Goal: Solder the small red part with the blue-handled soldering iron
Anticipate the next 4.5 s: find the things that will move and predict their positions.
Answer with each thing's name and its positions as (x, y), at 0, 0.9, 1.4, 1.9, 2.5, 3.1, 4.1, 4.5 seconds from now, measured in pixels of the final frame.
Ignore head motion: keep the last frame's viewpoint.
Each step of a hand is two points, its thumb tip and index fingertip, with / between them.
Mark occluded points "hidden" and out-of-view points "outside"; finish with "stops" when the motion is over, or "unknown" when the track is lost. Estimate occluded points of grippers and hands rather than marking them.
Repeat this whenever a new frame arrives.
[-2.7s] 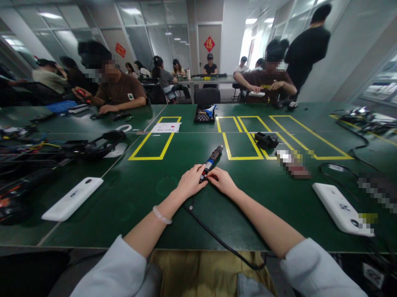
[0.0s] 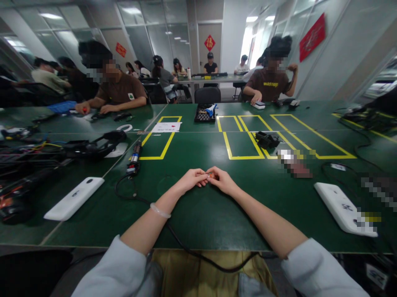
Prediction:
blue-handled soldering iron: (135, 157) (135, 157) (136, 157) (164, 154) (208, 161) (210, 160) (149, 156) (133, 156)
left hand: (210, 176)/(207, 178) (165, 161)/(160, 154) (146, 168)/(136, 165) (170, 168)/(164, 161) (205, 179)/(205, 164) (207, 179)/(206, 165) (152, 167)/(144, 160) (138, 167)/(129, 162)

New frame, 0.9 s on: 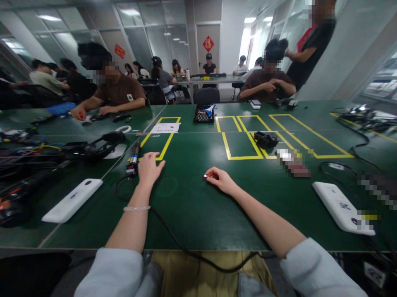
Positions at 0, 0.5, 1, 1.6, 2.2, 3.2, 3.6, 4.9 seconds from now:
blue-handled soldering iron: (133, 158) (135, 158) (162, 155) (206, 162) (208, 161) (147, 157) (131, 158) (131, 159)
left hand: (163, 162)/(159, 156) (145, 169)/(134, 166) (169, 169)/(162, 162) (204, 180)/(204, 164) (206, 180)/(205, 166) (150, 168)/(143, 162) (136, 168)/(128, 164) (208, 177)/(205, 178)

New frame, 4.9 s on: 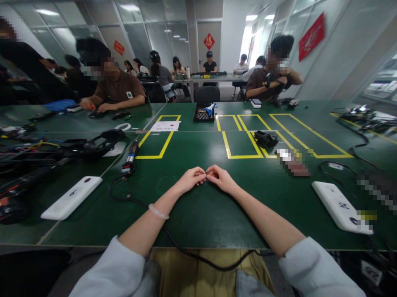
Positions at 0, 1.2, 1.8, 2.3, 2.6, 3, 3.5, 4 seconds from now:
blue-handled soldering iron: (131, 157) (132, 155) (133, 156) (161, 153) (188, 156) (208, 161) stops
left hand: (208, 176)/(205, 176) (147, 165)/(135, 159) (143, 167)/(132, 163) (168, 166)/(161, 161) (190, 173)/(186, 161) (205, 180)/(204, 166) (205, 182)/(207, 167) (207, 178)/(206, 164)

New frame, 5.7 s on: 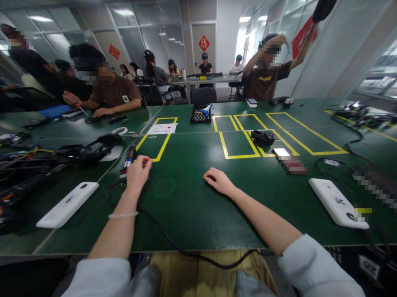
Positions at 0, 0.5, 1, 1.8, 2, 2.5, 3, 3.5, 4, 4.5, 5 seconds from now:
blue-handled soldering iron: (128, 161) (128, 161) (128, 161) (128, 161) (127, 161) (131, 161) (168, 157) (203, 165) (203, 165) (201, 162) (154, 157)
left hand: (152, 162)/(151, 161) (206, 176)/(208, 166) (205, 174)/(204, 178) (169, 163)/(165, 156) (143, 169)/(129, 161) (142, 173)/(132, 167) (172, 172)/(168, 161) (200, 182)/(203, 166) (203, 182)/(203, 166) (200, 177)/(198, 163) (157, 167)/(150, 160)

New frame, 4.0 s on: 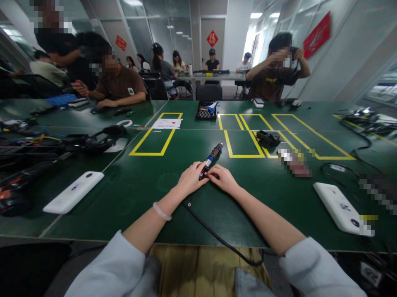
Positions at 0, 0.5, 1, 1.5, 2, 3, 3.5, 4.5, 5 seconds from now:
blue-handled soldering iron: (210, 161) (208, 158) (159, 150) (127, 151) (127, 151) (127, 155) (127, 155) (127, 154) (141, 153)
left hand: (207, 178)/(208, 163) (204, 174)/(203, 160) (161, 161)/(155, 154) (135, 163)/(124, 158) (132, 161)/(126, 162) (208, 168)/(208, 171) (210, 173)/(208, 172) (139, 163)/(123, 160) (153, 163)/(143, 160)

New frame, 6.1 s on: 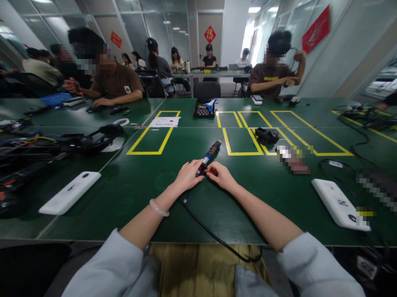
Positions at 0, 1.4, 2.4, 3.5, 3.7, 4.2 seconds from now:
blue-handled soldering iron: (208, 158) (135, 151) (122, 155) stops
left hand: (203, 177)/(206, 160) (141, 160)/(130, 156) (172, 160)/(171, 159) (207, 171)/(205, 174) (206, 173)/(205, 172) (163, 156)/(157, 148)

